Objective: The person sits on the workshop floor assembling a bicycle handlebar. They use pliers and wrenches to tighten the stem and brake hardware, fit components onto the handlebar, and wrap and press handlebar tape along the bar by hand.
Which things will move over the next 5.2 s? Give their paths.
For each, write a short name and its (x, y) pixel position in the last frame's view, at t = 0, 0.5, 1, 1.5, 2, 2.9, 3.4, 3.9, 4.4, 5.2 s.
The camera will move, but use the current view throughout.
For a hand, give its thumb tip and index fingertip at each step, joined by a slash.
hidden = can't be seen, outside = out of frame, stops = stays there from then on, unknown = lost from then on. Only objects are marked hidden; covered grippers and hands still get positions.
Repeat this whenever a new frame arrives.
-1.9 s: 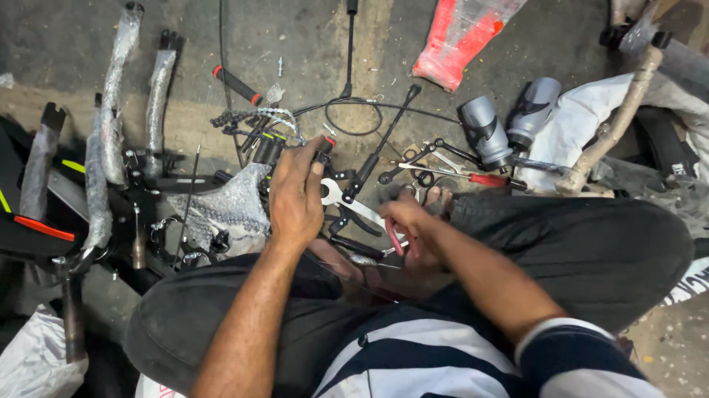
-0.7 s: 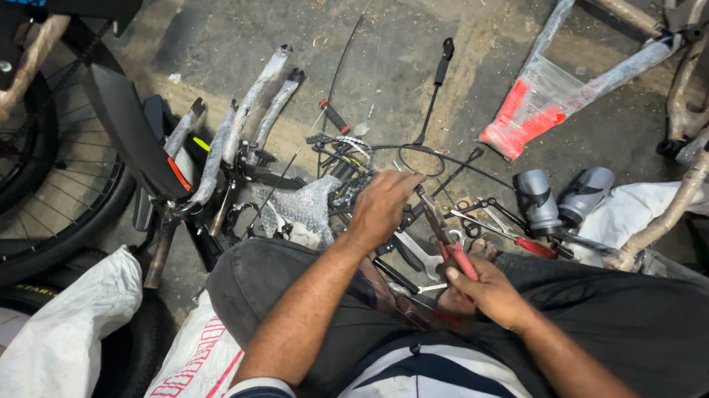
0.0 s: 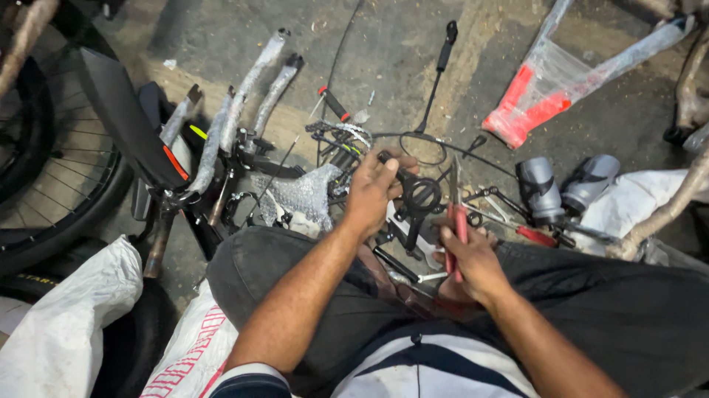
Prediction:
red-handled pliers: (456, 219) (500, 171) (462, 227) (456, 242) (455, 239) (421, 229) stops
black ring-shaped bracket: (419, 198) (468, 157) (427, 182) (428, 188) (426, 187) (397, 186) (473, 201) stops
bubble-wrapped bicycle saddle: (295, 201) (295, 201) (295, 201) (295, 201) (295, 201) (295, 201) (295, 201) (289, 214) (293, 223) (312, 186)
left hand: (393, 161)/(399, 153) (444, 212)/(446, 173) (424, 187)/(431, 176) (428, 193)/(437, 175) (426, 185)/(436, 171) (370, 100)/(394, 116) (310, 177)/(315, 151) (307, 197)/(292, 180) (299, 187)/(277, 196) (333, 270)/(315, 239)
right hand: (445, 233)/(437, 229) (483, 177)/(474, 178) (461, 259)/(452, 258) (466, 272)/(457, 271) (461, 265)/(455, 269) (428, 164)/(419, 162) (497, 183)/(506, 195) (451, 185)/(460, 171) (391, 224)/(392, 210) (492, 142)/(493, 120)

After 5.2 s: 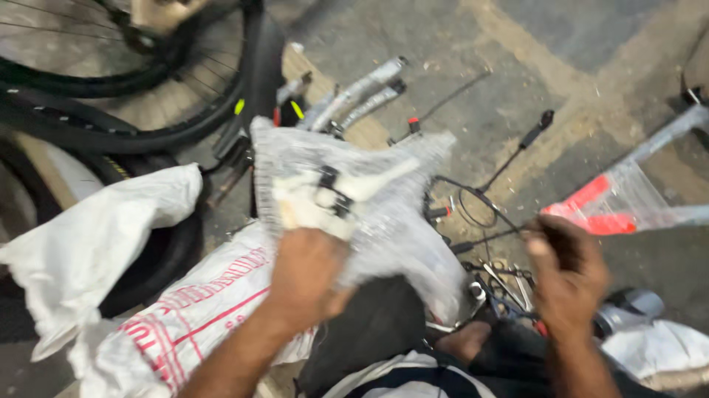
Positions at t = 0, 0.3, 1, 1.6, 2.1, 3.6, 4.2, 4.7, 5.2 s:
bubble-wrapped bicycle saddle: (354, 205) (381, 231) (365, 228) (361, 220) (310, 275) (403, 209) (398, 218) (388, 218) (410, 214)
black metal seat post: (338, 166) (338, 166) (338, 166) (338, 166) (338, 166) (498, 171) (438, 166) (411, 142) (304, 149)
left hand: (347, 285)/(346, 251) (391, 295)/(397, 273) (351, 247)/(305, 202) (340, 248)/(295, 204) (248, 271)/(263, 271) (439, 217)/(414, 155) (421, 217)/(410, 160) (404, 176)/(409, 134) (379, 178)/(373, 158)
right hand: (536, 241)/(546, 222) (413, 265)/(418, 214) (494, 210)/(500, 207) (431, 221)/(432, 214) (365, 180)/(361, 170) (478, 184)/(559, 138) (420, 183)/(435, 133) (395, 158)/(396, 89) (502, 210)/(511, 206)

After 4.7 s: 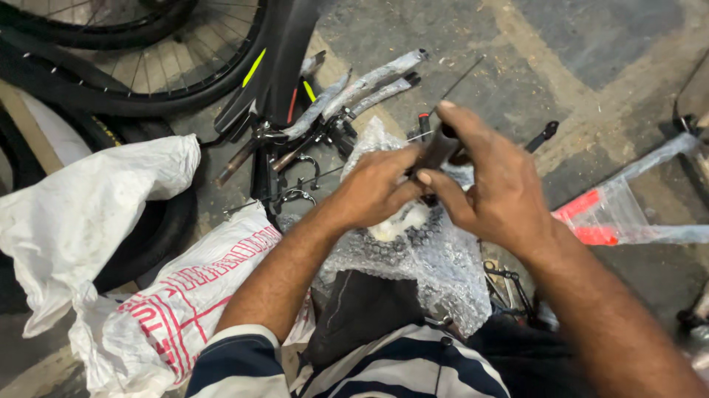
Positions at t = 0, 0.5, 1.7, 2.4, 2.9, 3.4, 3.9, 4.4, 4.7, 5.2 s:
red-handled pliers: (423, 293) (423, 293) (680, 63) (478, 87) (584, 7) outside outside outside (497, 53) outside
bubble-wrapped bicycle saddle: (404, 232) (428, 228) (429, 214) (430, 219) (434, 224) (434, 222) (435, 220) (434, 212) (439, 214) (445, 212)
black metal seat post: (435, 153) (326, 144) (436, 123) (433, 132) (441, 141) (442, 145) (439, 145) (444, 125) (462, 126) (479, 130)
left hand: (427, 190)/(437, 146) (399, 188)/(394, 166) (441, 164)/(441, 143) (441, 177)/(441, 154) (440, 173)/(443, 160) (441, 175)/(433, 165) (435, 174)/(431, 162) (439, 154)/(430, 152) (453, 159)/(450, 147) (464, 164)/(463, 145)
right hand: (426, 174)/(447, 103) (502, 223)/(510, 220) (650, 76)/(662, 30) (579, 86)/(528, 56) (628, 76)/(595, 56) outside/(673, 6) outside (646, 6)/outside (575, 73)/(546, 37) outside

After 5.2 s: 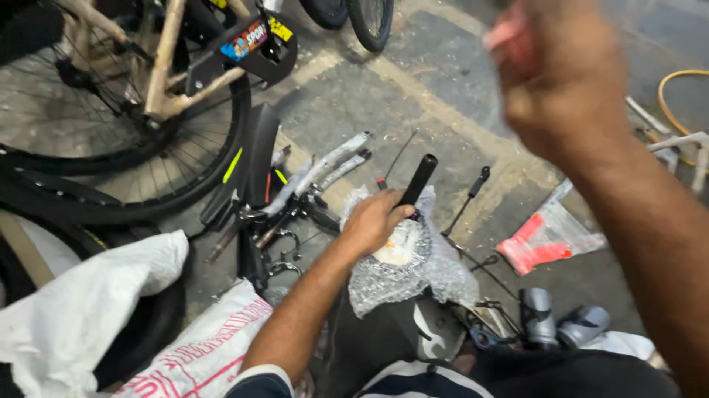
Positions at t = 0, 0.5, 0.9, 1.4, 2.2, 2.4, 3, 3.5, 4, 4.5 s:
red-handled pliers: (507, 33) (480, 174) (411, 167) (427, 137) (449, 264) (447, 256) (457, 229) (430, 293) (410, 339) (410, 339)
bubble-wrapped bicycle saddle: (405, 252) (389, 266) (387, 267) (387, 263) (384, 263) (385, 259) (380, 253) (370, 263) (335, 265) (324, 262)
black metal seat post: (417, 182) (380, 193) (373, 203) (370, 194) (386, 242) (397, 251) (354, 224) (321, 198) (285, 199) (278, 215)
left hand: (410, 209)/(406, 195) (372, 215)/(377, 209) (369, 217)/(371, 212) (365, 217)/(369, 207) (385, 275)/(360, 240) (388, 284)/(358, 246) (367, 267)/(340, 232) (343, 243)/(320, 213) (310, 238)/(302, 212) (302, 236)/(289, 222)
right hand: (495, 60)/(491, 38) (496, 185)/(486, 148) (456, 169)/(409, 151) (474, 164)/(451, 124) (446, 287)/(456, 242) (449, 280)/(458, 235) (441, 247)/(466, 211) (397, 339)/(405, 312) (438, 328)/(446, 324) (402, 348)/(407, 356)

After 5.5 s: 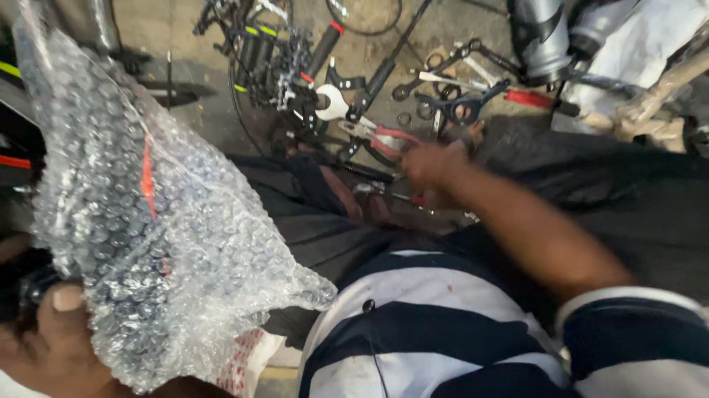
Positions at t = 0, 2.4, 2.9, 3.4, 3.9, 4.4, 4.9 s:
bubble-wrapped bicycle saddle: (161, 227) hidden (123, 219) (173, 229) (188, 228) (246, 196) (193, 224)
black metal seat post: (17, 282) hidden hidden hidden (39, 272) (61, 163) (32, 75)
small silver wrench: hidden hidden hidden hidden hidden outside (287, 83)
right hand: (414, 175)/(413, 172) (479, 224)/(481, 219) (489, 110)/(489, 96) (460, 53)/(459, 33) (461, 65)/(462, 43) outside (368, 66)/(314, 45)

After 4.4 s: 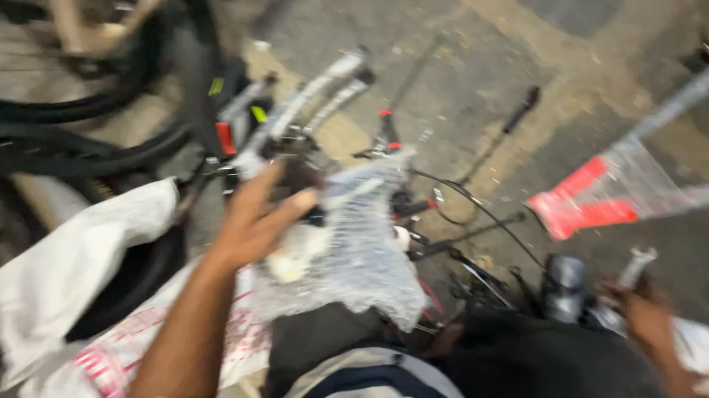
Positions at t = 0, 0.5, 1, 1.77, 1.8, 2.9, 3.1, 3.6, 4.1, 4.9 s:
bubble-wrapped bicycle saddle: (343, 243) (312, 237) (301, 241) (305, 247) (306, 247) (298, 246) (301, 241) (298, 246) (304, 242) (296, 242)
black metal seat post: (297, 179) (325, 153) (330, 150) (324, 152) (325, 151) (311, 155) (318, 160) (316, 153) (303, 150) (323, 156)
small silver wrench: (634, 269) (397, 212) (378, 208) (349, 202) (348, 204) (338, 199) (340, 205) (349, 201) (357, 197) (348, 202)
left hand: (312, 200)/(313, 178) (317, 164)/(336, 155) (321, 161)/(331, 141) (316, 164)/(335, 150) (318, 165)/(336, 153) (305, 164)/(326, 149) (313, 171)/(327, 166) (309, 165)/(326, 156) (300, 151)/(320, 157) (316, 171)/(333, 149)
right hand: (610, 279)/(610, 264) (438, 230)/(421, 207) (368, 221)/(350, 200) (395, 203)/(393, 196) (389, 205)/(386, 197) (389, 210)/(386, 200) (339, 214)/(353, 202) (372, 207)/(372, 200) (374, 213)/(386, 199) (377, 216)/(390, 200)

